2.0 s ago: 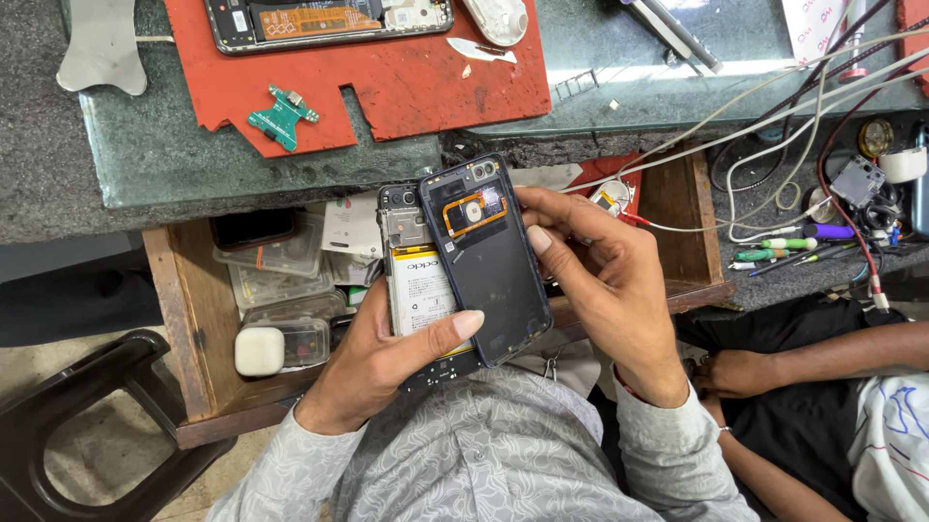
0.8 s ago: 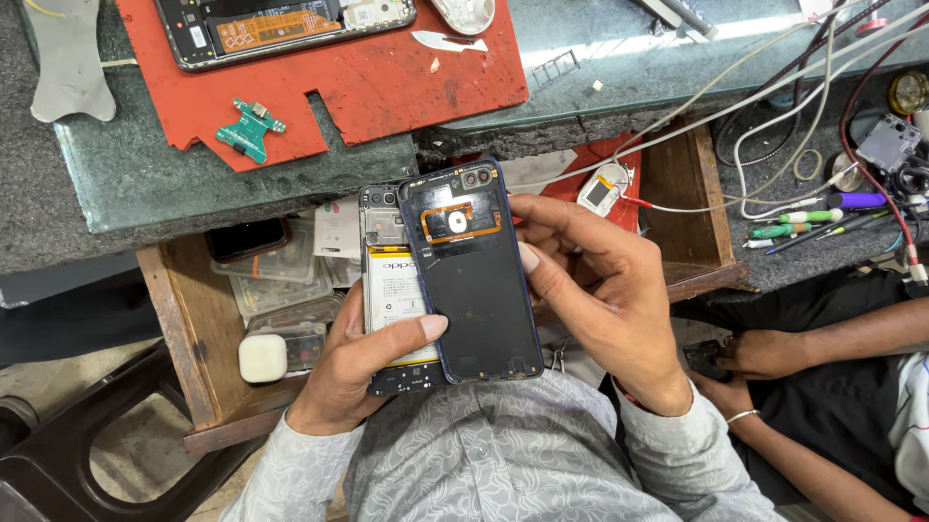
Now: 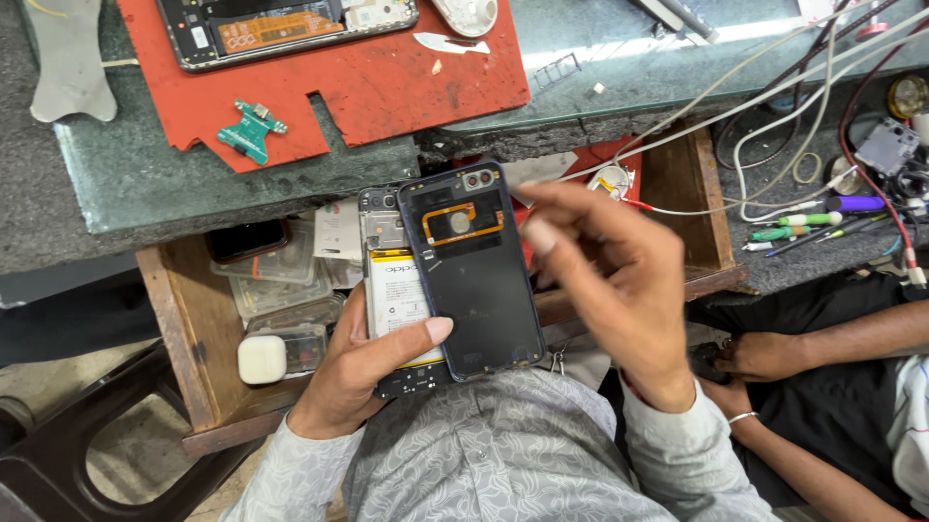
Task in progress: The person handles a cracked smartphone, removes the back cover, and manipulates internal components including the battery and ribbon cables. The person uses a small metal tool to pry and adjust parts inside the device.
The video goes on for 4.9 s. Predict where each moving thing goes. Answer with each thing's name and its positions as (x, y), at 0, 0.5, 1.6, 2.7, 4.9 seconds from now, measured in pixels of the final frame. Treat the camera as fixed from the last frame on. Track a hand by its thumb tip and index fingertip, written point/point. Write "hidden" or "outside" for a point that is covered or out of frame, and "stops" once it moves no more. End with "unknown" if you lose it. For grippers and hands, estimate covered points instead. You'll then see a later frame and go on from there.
opened Oppo phone body with white battery: (398, 290) (396, 291) (395, 286) (398, 280) (304, 57)
dark phone back cover: (472, 271) (467, 263) (461, 253) (596, 67) outside
metal motherboard shield plate: (383, 229) (378, 229) (371, 221) (388, 211) outside
small black SIM tray: (556, 70) (556, 70) (463, 271) (575, 119) (558, 64)
left hand: (432, 330)/(446, 274) (436, 326)/(445, 272) (436, 314)/(439, 250) (398, 273)/(438, 199) outside
right hand: (542, 231)/(537, 186) (567, 120)/(591, 56) (513, 269)/(513, 204) (631, 78)/(650, 44) unknown

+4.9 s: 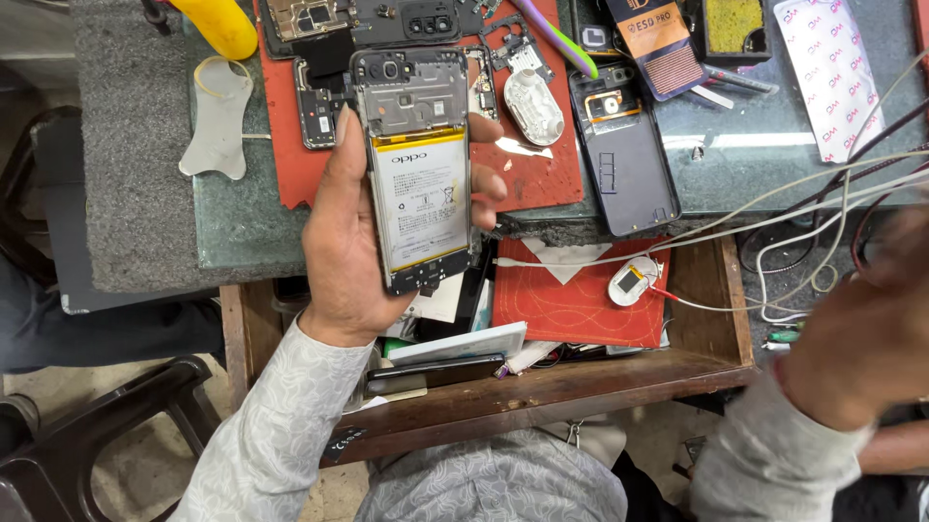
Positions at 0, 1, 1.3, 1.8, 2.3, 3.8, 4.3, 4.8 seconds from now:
opened Oppo phone body with white battery: (418, 171) (427, 189) (438, 194) (444, 197) (442, 205) (471, 232) (467, 228) (459, 235)
silver screwdriver with red cap: hidden (528, 134) (537, 139) (548, 139) (552, 145) hidden (686, 120) (576, 174)
metal motherboard shield plate: (414, 104) (423, 127) (437, 131) (441, 131) (440, 137) (476, 168) (470, 167) (461, 178)
left hand: (332, 121)/(455, 108) (355, 135)/(438, 78) (378, 143)/(472, 128) (384, 152)/(480, 144) (385, 153)/(476, 132) (421, 149)/(512, 135) (414, 151)/(496, 123) (405, 167)/(469, 119)

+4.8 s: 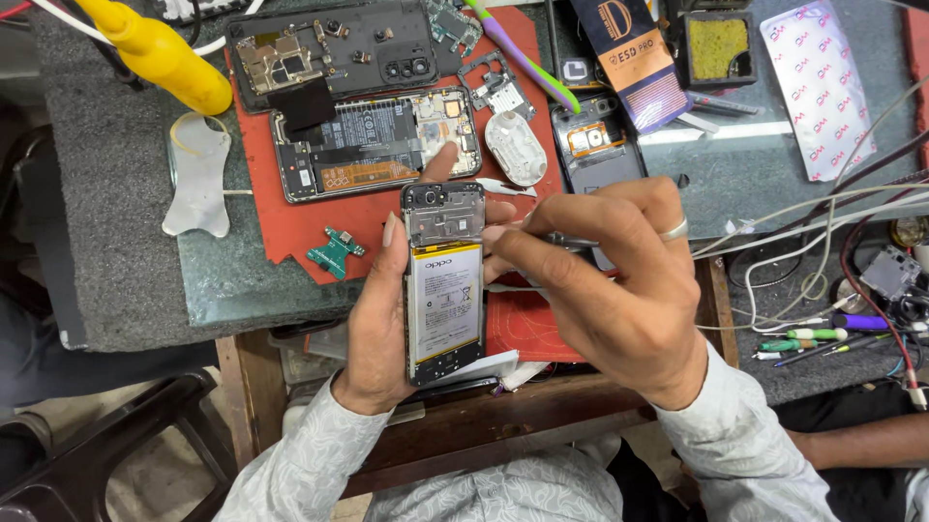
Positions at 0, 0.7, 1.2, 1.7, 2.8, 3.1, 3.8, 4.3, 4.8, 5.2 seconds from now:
silver screwdriver with red cap: (559, 239) (525, 256) (513, 246) (502, 237) (669, 201) (709, 193) (546, 192) (533, 190) stops
left hand: (384, 218)/(451, 156) (386, 221)/(443, 151) (394, 225)/(444, 157) (394, 221)/(447, 157) (394, 217)/(456, 152) (390, 216)/(454, 152) (396, 215)/(474, 159) (396, 216)/(485, 173) stops
right hand: (524, 264)/(498, 228) (494, 276)/(464, 235) (490, 259)/(484, 214) (518, 248)/(477, 209) (692, 248)/(653, 182) (691, 212)/(687, 158) (589, 202)/(552, 179) (583, 206)/(550, 179) (539, 197)/(573, 177) (560, 197)/(554, 164)

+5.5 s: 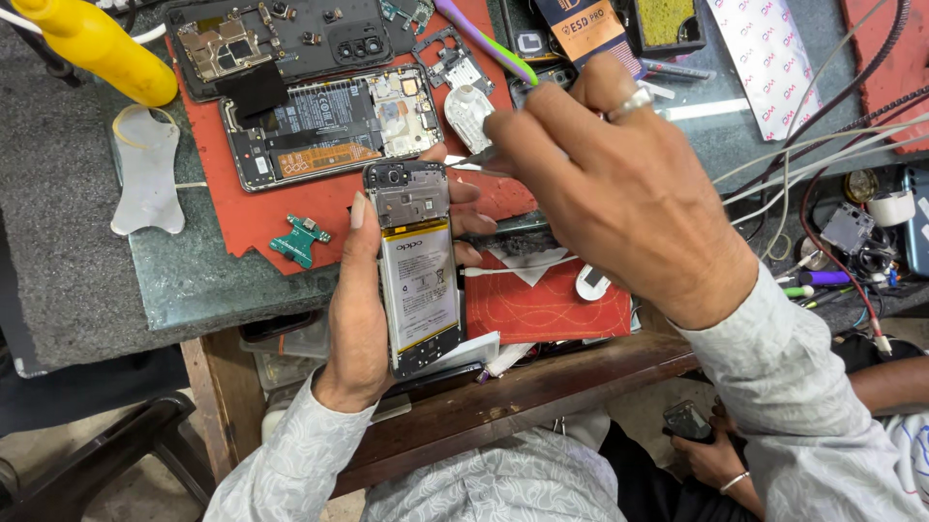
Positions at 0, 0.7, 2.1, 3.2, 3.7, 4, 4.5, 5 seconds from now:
silver screwdriver with red cap: (485, 157) (532, 143) hidden (516, 173) (445, 168) (494, 156) (494, 155) (517, 152)
left hand: (356, 199)/(441, 151) (354, 198)/(441, 151) (362, 196)/(450, 150) (355, 202)/(404, 138) (359, 215)/(405, 141) (361, 212)/(407, 142) (355, 208)/(405, 142) (350, 208)/(395, 136)
right hand: (522, 162)/(491, 117) (532, 164)/(479, 117) (661, 221)/(614, 149) (497, 188)/(450, 157) (454, 202)/(451, 139) (461, 198)/(445, 141) (449, 208)/(436, 144) (551, 162)/(537, 138)

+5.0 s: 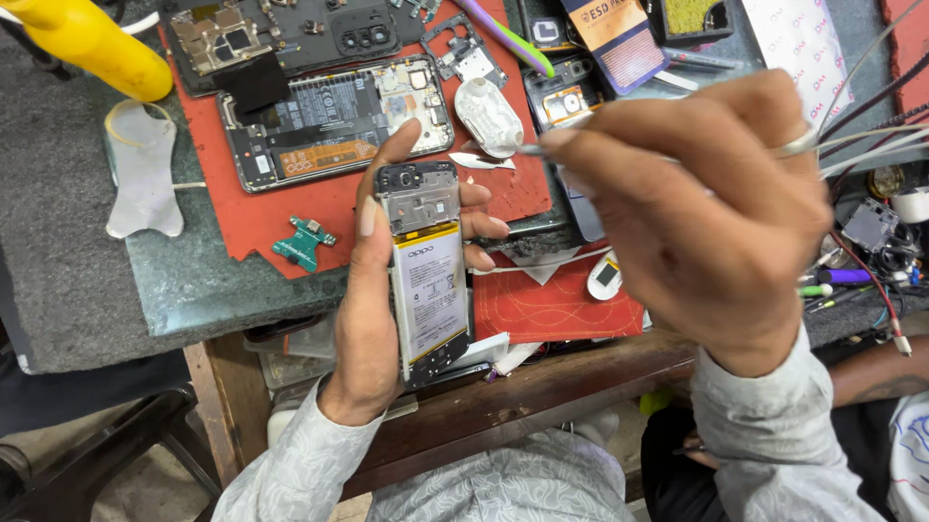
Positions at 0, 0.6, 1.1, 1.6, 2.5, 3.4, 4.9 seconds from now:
opened Oppo phone body with white battery: (427, 274) (423, 263) (430, 261) (436, 258) (446, 269) (459, 276) (384, 187)
silver screwdriver with red cap: (544, 149) (620, 153) (674, 155) (582, 191) (659, 109) stops
metal motherboard shield plate: (421, 206) (400, 194) (404, 188) (426, 194) (444, 205) (590, 69) (583, 122)
left hand: (361, 208)/(408, 127) (351, 179)/(396, 107) (435, 231)/(423, 149) (432, 231)/(416, 169) (453, 232)/(442, 173) (472, 255)/(464, 175) (308, 200)/(363, 105)
right hand: (580, 159)/(567, 135) (689, 227)/(638, 153) (677, 149)/(693, 95) (546, 178)/(556, 144) (481, 202)/(488, 174) (645, 60)/(635, 59) (501, 256)/(490, 228)

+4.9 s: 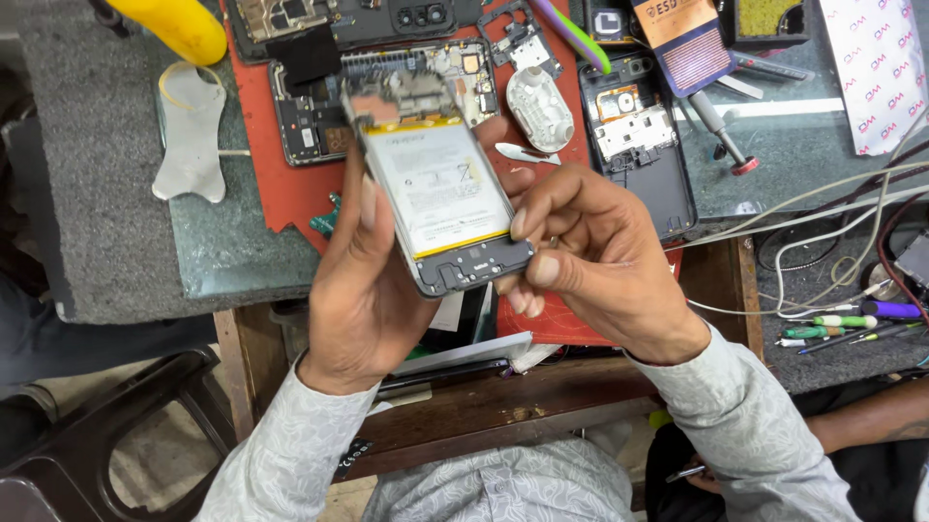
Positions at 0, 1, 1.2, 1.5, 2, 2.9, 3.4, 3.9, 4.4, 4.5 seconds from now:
opened Oppo phone body with white battery: (433, 181) (465, 225) (467, 228) (431, 231) (436, 237) (463, 217) (476, 216) (484, 210) (468, 170) (447, 145)
white charging cable: (718, 236) (718, 236) (718, 236) (718, 236) (718, 236) (751, 238) (754, 236) (803, 242) outside (919, 227)
left hand: (362, 189)/(416, 97) (386, 242)/(429, 136) (388, 242)/(428, 135) (372, 272)/(388, 110) (409, 322)/(457, 138) (454, 293)/(454, 120) (481, 299)/(490, 151) (482, 220)/(504, 140) (375, 178)/(488, 130) (351, 163)/(463, 100)
right hand: (541, 261)/(530, 231) (585, 261)/(565, 231) (586, 263)/(565, 234) (642, 236)/(595, 221) (776, 233)/(731, 232) (548, 291)/(540, 275) (547, 307)/(543, 282) (572, 372)/(576, 340) (651, 346)/(649, 311) (655, 297)/(659, 264)

